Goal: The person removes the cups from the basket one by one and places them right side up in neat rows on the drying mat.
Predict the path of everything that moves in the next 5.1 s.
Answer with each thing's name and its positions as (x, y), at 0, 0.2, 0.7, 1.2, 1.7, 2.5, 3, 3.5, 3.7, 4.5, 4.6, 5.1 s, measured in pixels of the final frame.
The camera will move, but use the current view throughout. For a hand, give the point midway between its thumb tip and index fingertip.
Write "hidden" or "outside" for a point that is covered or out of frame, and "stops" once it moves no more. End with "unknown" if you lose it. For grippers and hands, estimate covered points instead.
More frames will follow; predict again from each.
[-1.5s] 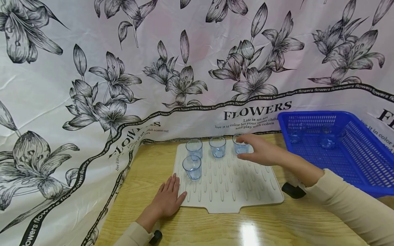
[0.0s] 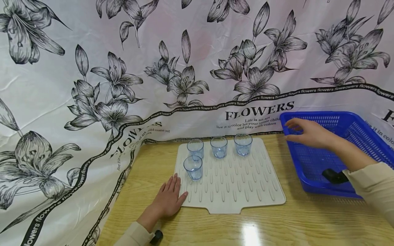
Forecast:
right hand: (285, 131) (288, 130) (296, 128) (302, 124) (302, 125) (303, 128) (303, 127) (303, 127) (303, 127) (299, 126) (299, 125) (302, 123)

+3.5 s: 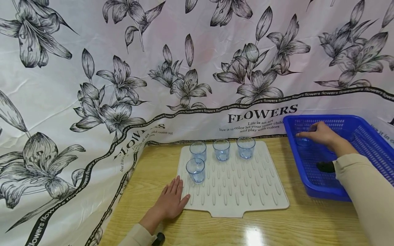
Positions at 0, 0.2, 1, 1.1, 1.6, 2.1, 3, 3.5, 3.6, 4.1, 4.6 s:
clear blue cup: (303, 136) (304, 135) (303, 134) (302, 134) (303, 134) (302, 132) (296, 133) (291, 137) (290, 137) (283, 139) (274, 140)
right hand: (307, 130) (307, 130) (303, 129) (303, 128) (305, 126) (308, 123) (300, 125) (294, 130) (293, 131) (286, 134) (276, 136)

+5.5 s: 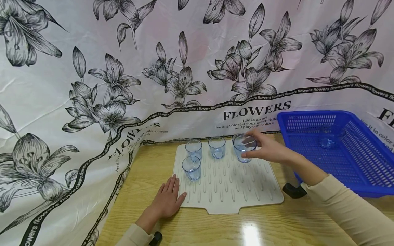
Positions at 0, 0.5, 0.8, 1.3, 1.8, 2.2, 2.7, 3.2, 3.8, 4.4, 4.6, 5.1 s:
clear blue cup: (244, 148) (235, 152) (228, 156) (223, 160) (220, 162) (218, 163) stops
right hand: (244, 146) (235, 148) (229, 152) (223, 157) (221, 159) (220, 159) (219, 161) (218, 160) (224, 159) (232, 155) (236, 153) (245, 148)

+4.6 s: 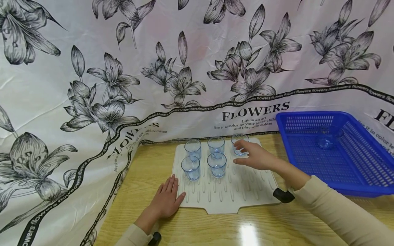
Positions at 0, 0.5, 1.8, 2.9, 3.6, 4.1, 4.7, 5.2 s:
right hand: (236, 153) (244, 148) (275, 143) (297, 139) (316, 135) (322, 134) (327, 130) (334, 124)

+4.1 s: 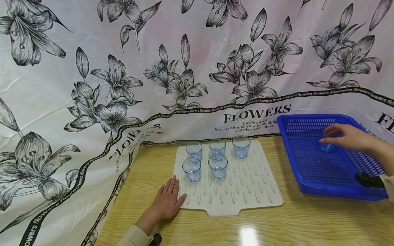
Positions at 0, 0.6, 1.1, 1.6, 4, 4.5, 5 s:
clear blue cup: (328, 141) (328, 141) (328, 141) (328, 141) (326, 140) (323, 137) (320, 135)
right hand: (323, 136) (328, 132) (335, 126) (338, 125) (330, 134) unknown

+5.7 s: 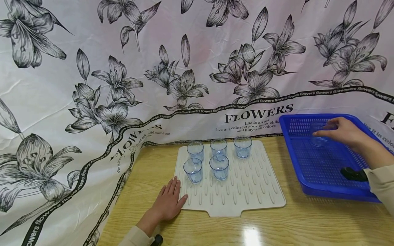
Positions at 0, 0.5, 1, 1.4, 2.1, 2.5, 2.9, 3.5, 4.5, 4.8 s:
clear blue cup: (319, 135) (316, 135) (313, 136) (311, 136) (305, 139) (302, 140) (301, 140) (294, 141) (282, 145) (277, 146)
right hand: (324, 127) (320, 128) (316, 129) (314, 130) (307, 132) (305, 132) (302, 132) (295, 134) (281, 141) (276, 142)

